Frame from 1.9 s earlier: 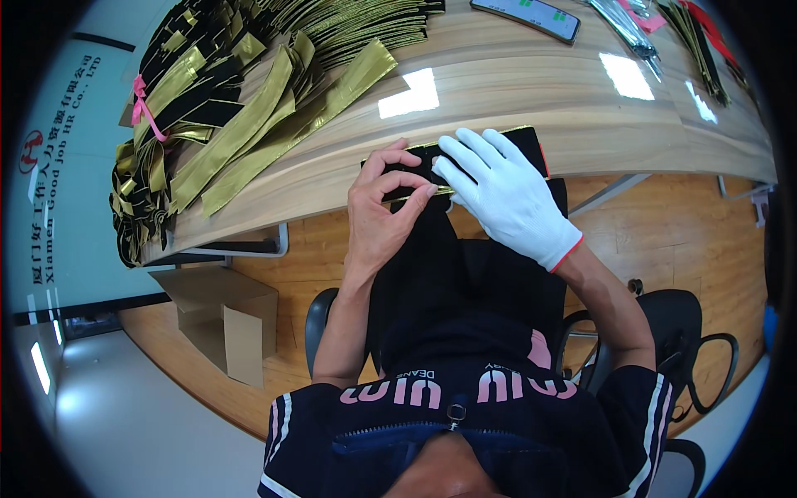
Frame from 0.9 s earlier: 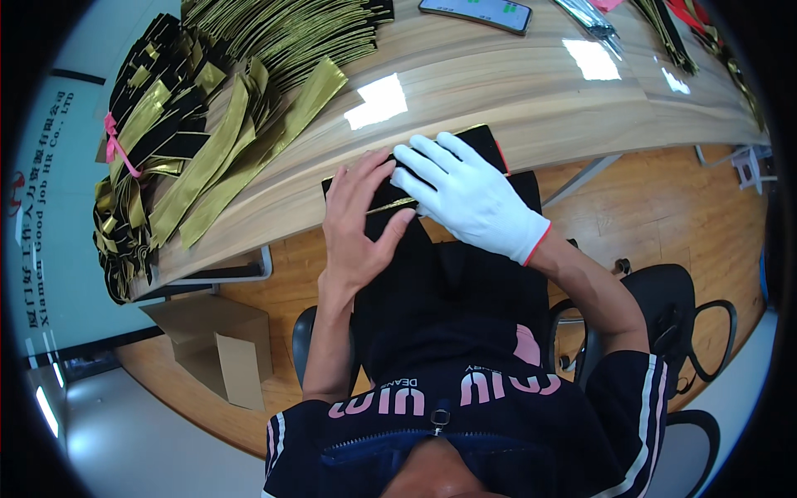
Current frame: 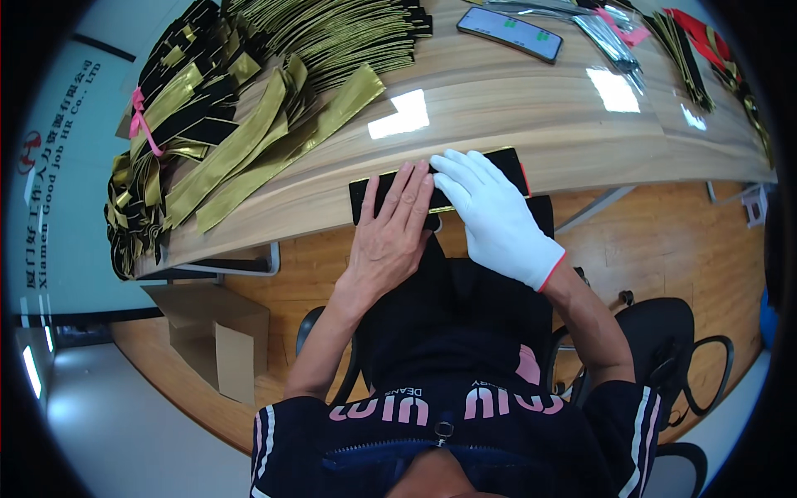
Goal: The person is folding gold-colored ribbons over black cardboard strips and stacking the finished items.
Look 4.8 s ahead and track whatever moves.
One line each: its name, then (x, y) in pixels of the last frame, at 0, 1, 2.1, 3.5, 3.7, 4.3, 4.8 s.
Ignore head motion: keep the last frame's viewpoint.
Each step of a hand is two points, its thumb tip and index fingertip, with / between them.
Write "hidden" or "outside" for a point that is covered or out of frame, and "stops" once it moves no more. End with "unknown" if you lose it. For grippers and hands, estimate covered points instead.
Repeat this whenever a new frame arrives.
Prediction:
gold and black ribbon: (438, 188) (425, 190) (440, 188) (458, 125) outside outside outside
left hand: (420, 229)/(424, 172) (411, 232)/(418, 178) (420, 224)/(436, 181) (420, 221)/(425, 188) (404, 223)/(409, 201) (418, 203)/(420, 185) (423, 208)/(424, 189)
right hand: (467, 211)/(434, 173) (461, 197)/(460, 152) (491, 209)/(484, 142) (560, 112)/(547, 88) outside unknown

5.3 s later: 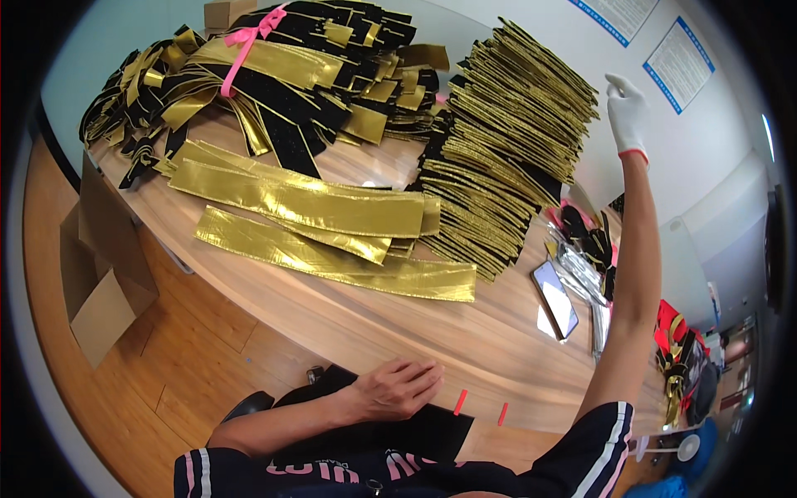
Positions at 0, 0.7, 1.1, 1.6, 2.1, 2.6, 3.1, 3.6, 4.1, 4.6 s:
gold and black ribbon: hidden hidden hidden hidden hidden (327, 232) (343, 309) (349, 312) (337, 314) (301, 322)
gold and black ribbon: hidden hidden hidden hidden hidden (314, 264) (346, 341) (354, 336) (342, 308) (356, 334)
left hand: (426, 391)/(436, 380) (425, 391)/(436, 379) (424, 390)/(438, 377) (427, 389)/(438, 376) (432, 387)/(442, 374) (429, 385)/(439, 377) (422, 351)/(433, 324) (414, 346)/(432, 312) (406, 322)/(424, 297) (327, 287)/(339, 255)
right hand: (613, 89)/(608, 77) (539, 158)/(542, 143) (541, 157)/(540, 143) (530, 189)/(527, 169) (430, 216)/(421, 202) (457, 252)/(453, 240) (482, 346)/(480, 334) (467, 349)/(468, 337) (477, 347)/(483, 327) (465, 326)/(468, 311)

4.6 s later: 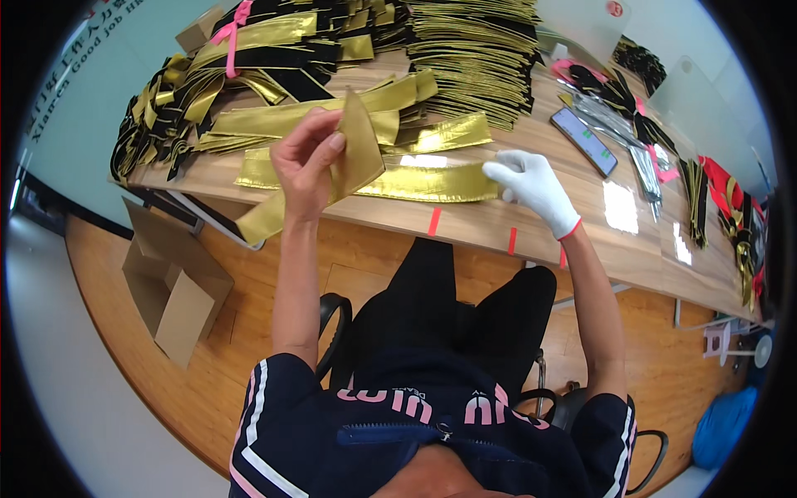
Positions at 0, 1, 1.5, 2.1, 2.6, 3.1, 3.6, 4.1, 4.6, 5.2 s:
gold and black ribbon: (326, 177) (393, 245) (419, 225) (493, 248) (516, 238) (521, 229) (511, 230) (509, 233) (507, 233) (500, 234)
gold and black ribbon: (380, 182) (342, 144) (362, 155) stops
left hand: (339, 140)/(339, 113) (449, 221)/(467, 199) (468, 204)/(481, 187) (488, 259)/(501, 233) (515, 253)/(516, 235) (455, 285)/(464, 270) (399, 230)/(405, 228) (387, 244)/(390, 229) (387, 244)/(391, 227) (361, 247)/(367, 229)
right hand: (487, 167)/(491, 161) (484, 122)/(478, 123) (531, 190)/(521, 177) (626, 260)/(625, 248) (556, 272)/(562, 233) (559, 258)/(554, 232) (497, 254)/(489, 227) (491, 248)/(489, 224) (491, 250)/(490, 232) (487, 246)/(480, 218)

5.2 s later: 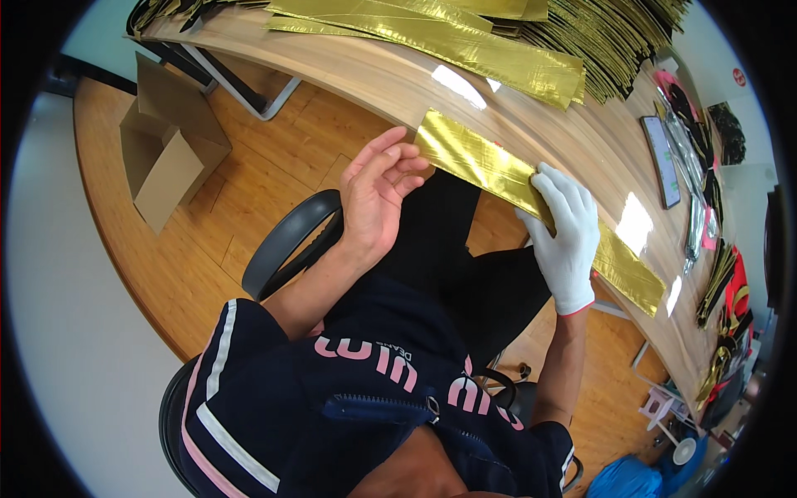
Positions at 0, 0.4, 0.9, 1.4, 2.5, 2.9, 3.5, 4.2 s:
gold and black ribbon: (555, 207) (556, 204) (560, 207) (564, 214) (574, 227) (568, 217) stops
left hand: (389, 150)/(402, 131) (451, 142)/(462, 113) (476, 130)/(468, 81) (520, 158)/(527, 102) (544, 201)/(569, 152) (545, 206)/(561, 160) (544, 208)/(559, 164) (547, 229)/(554, 170)
right hand: (532, 210)/(541, 177) (535, 202)/(540, 170) (528, 207)/(524, 174) (517, 213)/(520, 176) (548, 226)/(551, 198) (545, 225)/(540, 203) (536, 229)/(538, 206) (532, 223)/(540, 187)

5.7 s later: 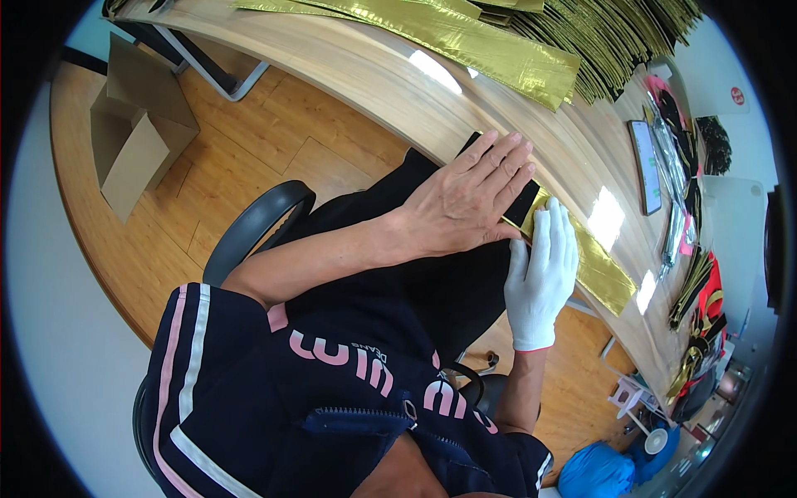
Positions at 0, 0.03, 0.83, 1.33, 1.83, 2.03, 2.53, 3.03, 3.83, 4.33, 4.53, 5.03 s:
gold and black ribbon: (540, 219) (540, 219) (536, 214) (535, 218) (532, 218) (533, 218) (528, 214) (527, 214) (528, 215) (527, 213) (540, 219) (521, 208)
left hand: (517, 238)/(525, 164) (518, 238)/(525, 163) (510, 236)/(532, 192) (512, 245)/(539, 199) (512, 243)/(535, 197) (514, 242)/(537, 195) (501, 236)/(516, 217) (504, 229)/(517, 205) (503, 233)/(523, 209) (493, 234)/(521, 212) (507, 240)/(538, 191) (495, 232)/(529, 183)
right hand: (523, 240)/(542, 209) (523, 239)/(542, 208) (561, 235)/(575, 205) (562, 242)/(568, 218) (558, 242)/(562, 219) (561, 234)/(566, 209) (468, 200)/(483, 151) (484, 182)/(481, 140) (472, 202)/(466, 162) (491, 203)/(479, 164) (555, 263)/(554, 228) (602, 330)/(602, 308)

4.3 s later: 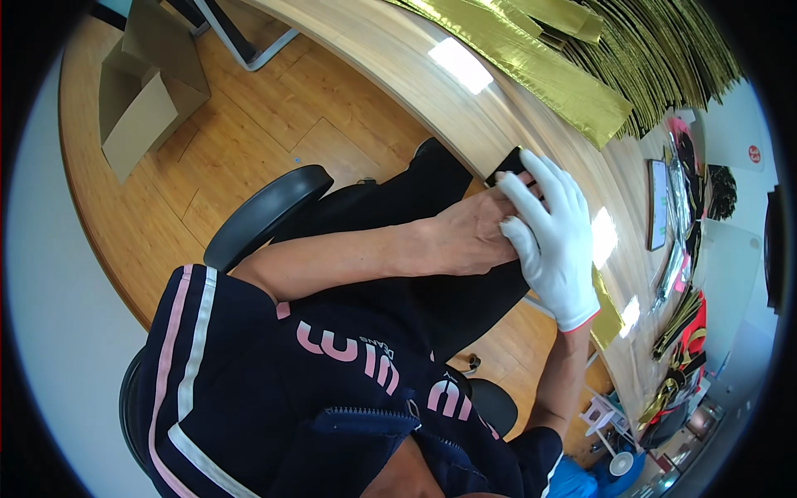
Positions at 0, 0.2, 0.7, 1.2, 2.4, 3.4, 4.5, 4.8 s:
left hand: (512, 250)/(541, 233) (523, 257)/(562, 217) (515, 248)/(557, 208) (515, 252)/(557, 209) (487, 214)/(521, 170) (491, 221)/(532, 190) (495, 221)/(542, 204) (488, 224)/(542, 208)
right hand: (520, 223)/(517, 183) (569, 289)/(574, 257) (594, 354)/(596, 333) (595, 298)/(632, 287) (553, 266)/(585, 243) (543, 257)/(570, 239) stops

